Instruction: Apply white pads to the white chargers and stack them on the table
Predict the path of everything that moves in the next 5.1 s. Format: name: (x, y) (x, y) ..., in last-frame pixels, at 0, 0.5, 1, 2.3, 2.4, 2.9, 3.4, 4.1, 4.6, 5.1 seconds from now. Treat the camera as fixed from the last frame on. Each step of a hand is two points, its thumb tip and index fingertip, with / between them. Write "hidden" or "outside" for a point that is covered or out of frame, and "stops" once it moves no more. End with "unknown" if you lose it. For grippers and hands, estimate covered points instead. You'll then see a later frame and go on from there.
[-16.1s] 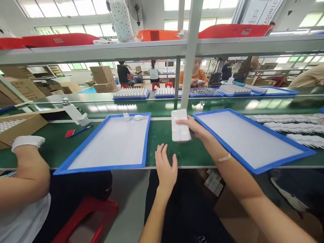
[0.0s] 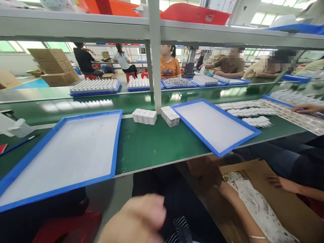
blue tray with white liner: (214, 125) (214, 125) (214, 125) (216, 126) (217, 125) (225, 115) outside outside hidden hidden

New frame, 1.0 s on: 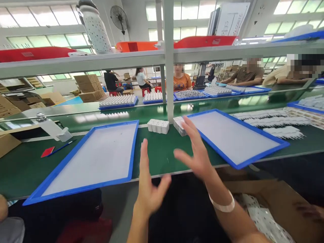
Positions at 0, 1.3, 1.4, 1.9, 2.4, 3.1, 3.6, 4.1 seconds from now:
blue tray with white liner: (232, 136) (232, 136) (233, 135) (240, 124) outside outside hidden hidden
left hand: (165, 163)/(154, 143) (167, 155)/(161, 145) (167, 155)/(161, 145) (164, 156)/(161, 147) (165, 157)/(162, 149) (158, 160)/(164, 154) unknown
right hand: (172, 138)/(175, 121) (212, 153)/(214, 151) (210, 153)/(213, 152) (243, 141)/(236, 138) outside outside unknown

